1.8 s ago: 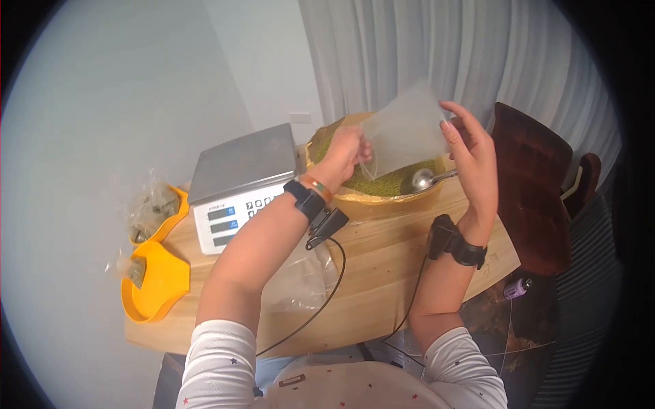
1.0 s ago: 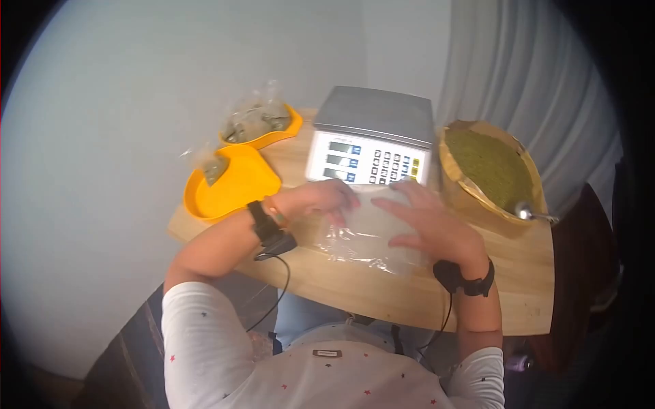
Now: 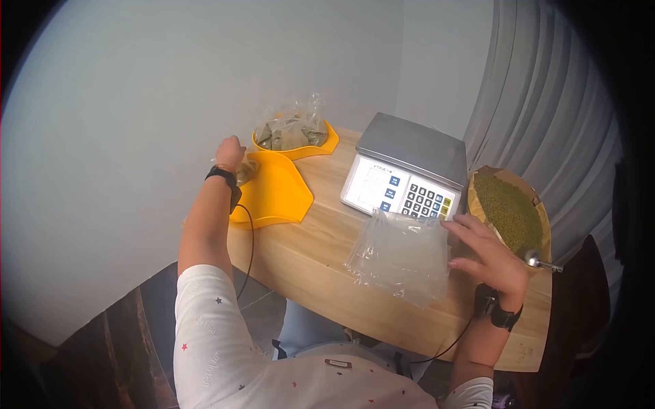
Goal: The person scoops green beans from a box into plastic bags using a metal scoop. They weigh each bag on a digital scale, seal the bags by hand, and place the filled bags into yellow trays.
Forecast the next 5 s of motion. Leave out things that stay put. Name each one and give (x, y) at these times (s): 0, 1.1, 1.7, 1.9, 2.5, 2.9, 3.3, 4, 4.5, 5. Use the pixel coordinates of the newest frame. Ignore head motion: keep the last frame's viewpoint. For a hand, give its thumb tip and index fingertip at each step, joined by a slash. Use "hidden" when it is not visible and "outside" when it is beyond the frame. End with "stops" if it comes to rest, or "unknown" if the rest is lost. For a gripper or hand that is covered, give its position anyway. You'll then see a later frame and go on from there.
clear plastic bean bag: (241, 169) (464, 159) (535, 194) (532, 198) (532, 204) (533, 209) (535, 205) (528, 194) (421, 228) (394, 250)
left hand: (242, 149)/(236, 145) (469, 102)/(466, 119) (526, 150)/(525, 161) (518, 165)/(519, 173) (510, 191)/(512, 199) (511, 191)/(512, 200) (511, 191)/(512, 200) (519, 166)/(524, 170) (398, 206)/(406, 211) (363, 189)/(367, 186)
right hand: (450, 268)/(448, 224) (472, 222)/(471, 194) (548, 211)/(548, 208) (545, 211)/(547, 208) (555, 219)/(563, 208) (565, 226)/(570, 215) (574, 225)/(577, 216) (555, 232)/(554, 220) (466, 256)/(463, 237) (385, 296)/(378, 259)

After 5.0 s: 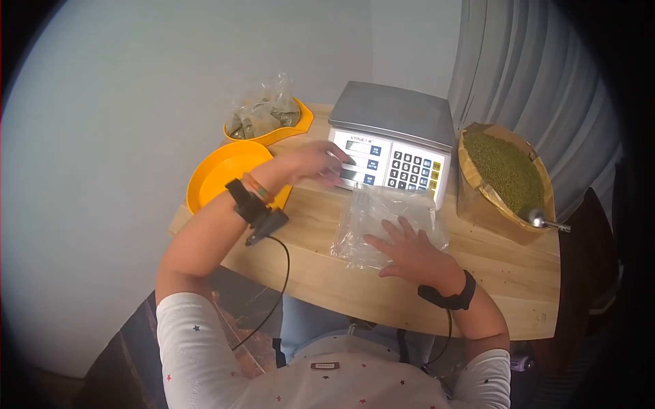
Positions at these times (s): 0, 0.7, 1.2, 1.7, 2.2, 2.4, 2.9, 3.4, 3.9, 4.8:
clear plastic bean bag: hidden (257, 117) (259, 107) (354, 86) (514, 132) (535, 149) (535, 169) (535, 173) (532, 166) (501, 147)
left hand: (341, 164)/(346, 160) (264, 106)/(259, 109) (248, 70)/(250, 79) (365, 13)/(367, 35) (527, 69)/(531, 87) (533, 97)/(536, 114) (525, 136)/(527, 146) (520, 154)/(523, 160) (515, 152)/(519, 158) (491, 122)/(498, 115)
right hand: (381, 277)/(369, 238) (402, 269)/(388, 220) (418, 250)/(401, 203) (433, 191)/(434, 148) (542, 163)/(534, 140) (557, 164)/(559, 161) (558, 180)/(569, 173) (566, 188)/(577, 170) (578, 180)/(587, 167) (550, 191)/(546, 172)

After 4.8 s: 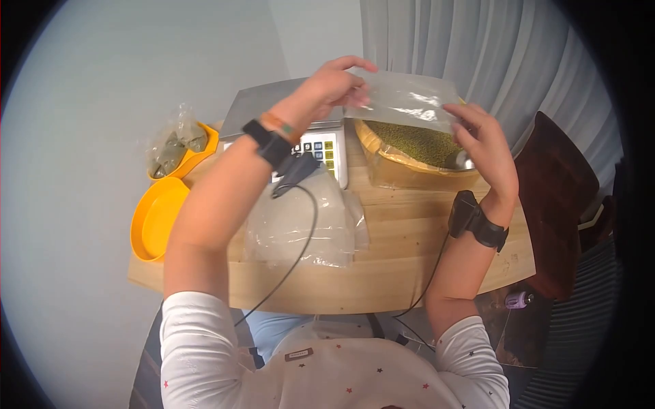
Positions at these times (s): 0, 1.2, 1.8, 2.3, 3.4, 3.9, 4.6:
clear plastic bean bag: (405, 100) (316, 226) stops
clear plastic bean bag: hidden hidden (184, 135) (177, 114) (441, 78) (450, 91) (458, 107)
left hand: (362, 81)/(373, 70) (185, 119)/(180, 119) (175, 120)/(181, 125) (163, 81)/(172, 88) (403, 43)/(411, 56) (416, 71)/(424, 81) (422, 105)/(426, 115)
right hand: (458, 127)/(447, 108) (304, 265)/(278, 237) (305, 260)/(282, 228) (307, 238)/(286, 207) (447, 93)/(455, 88) (459, 106)/(474, 91) (481, 104)/(489, 95)

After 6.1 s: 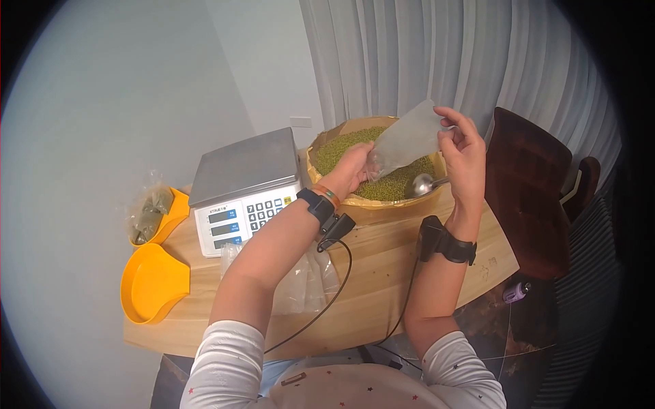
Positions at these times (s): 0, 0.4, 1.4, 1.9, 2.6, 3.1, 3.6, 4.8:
clear plastic bean bag: (408, 140) (393, 139) (273, 262) (282, 277) stops
clear plastic bean bag: hidden hidden (138, 217) (150, 199) (157, 199) (157, 177) (262, 132) (392, 127)
left hand: (370, 141)/(378, 150) (349, 137)/(347, 125) (222, 271)/(232, 267) (156, 189)/(155, 181) (156, 180)/(155, 186) (143, 150)/(146, 153) (230, 85)/(237, 95) (356, 129)/(361, 136)
right hand: (443, 136)/(439, 110) (439, 147)/(428, 124) (270, 307)/(244, 284) (263, 309)/(238, 279) (294, 262)/(268, 231) (277, 245)/(261, 228) (271, 185)/(258, 180) (399, 129)/(406, 114)

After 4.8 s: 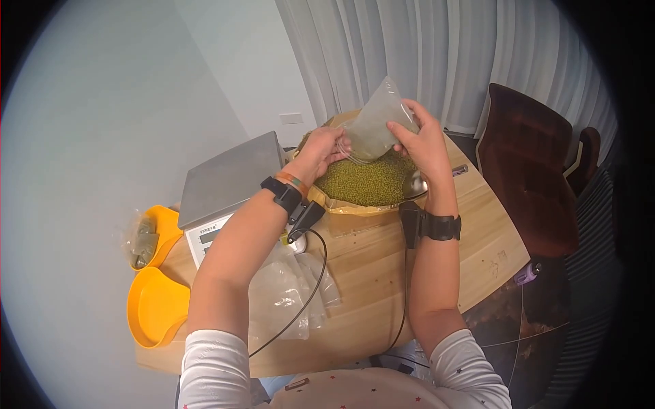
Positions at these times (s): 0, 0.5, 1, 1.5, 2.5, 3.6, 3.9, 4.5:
clear plastic bean bag: (379, 125) (384, 128) (380, 128) (387, 123) (266, 282) (281, 288) stops
clear plastic bean bag: hidden hidden hidden hidden hidden (141, 242) (141, 243) (147, 211)
left hand: (341, 128)/(347, 135) (348, 139)/(359, 148) (342, 141)/(354, 150) (343, 127)/(347, 128) (236, 288)/(245, 277) (141, 238)/(135, 236) (127, 228)/(130, 230) (115, 176)/(124, 181)
right hand: (387, 125)/(394, 106) (404, 114)/(408, 92) (413, 110)/(409, 93) (435, 128)/(420, 102) (256, 328)/(221, 298) (251, 335)/(230, 301) (240, 324)/(210, 294) (227, 260)/(225, 245)

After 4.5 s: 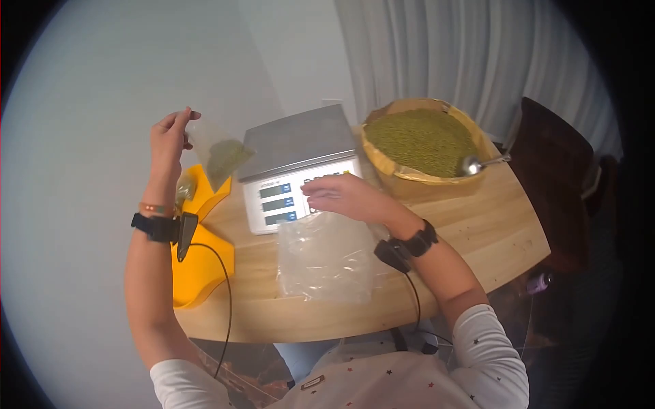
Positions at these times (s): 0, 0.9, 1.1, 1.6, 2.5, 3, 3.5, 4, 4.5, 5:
clear plastic bean bag: (218, 151) (458, 97) (470, 101) (466, 110) (461, 122) (462, 126) (462, 129) (453, 127) (353, 182) (322, 248)
left hand: (191, 108)/(198, 117) (415, 61)/(414, 67) (432, 71)/(436, 79) (437, 97)/(443, 105) (427, 127)/(428, 138) (424, 126)/(425, 136) (427, 120)/(430, 131) (411, 104)/(416, 107) (293, 167)/(308, 164) (279, 237)/(284, 232)
right hand: (311, 204)/(304, 193) (461, 109)/(465, 102) (474, 113)/(480, 104) (477, 121)/(486, 104) (486, 116)/(490, 104) (497, 106)/(488, 102) (496, 122)/(491, 100) (497, 122)/(488, 106) (421, 140)/(409, 129) (322, 283)/(302, 253)

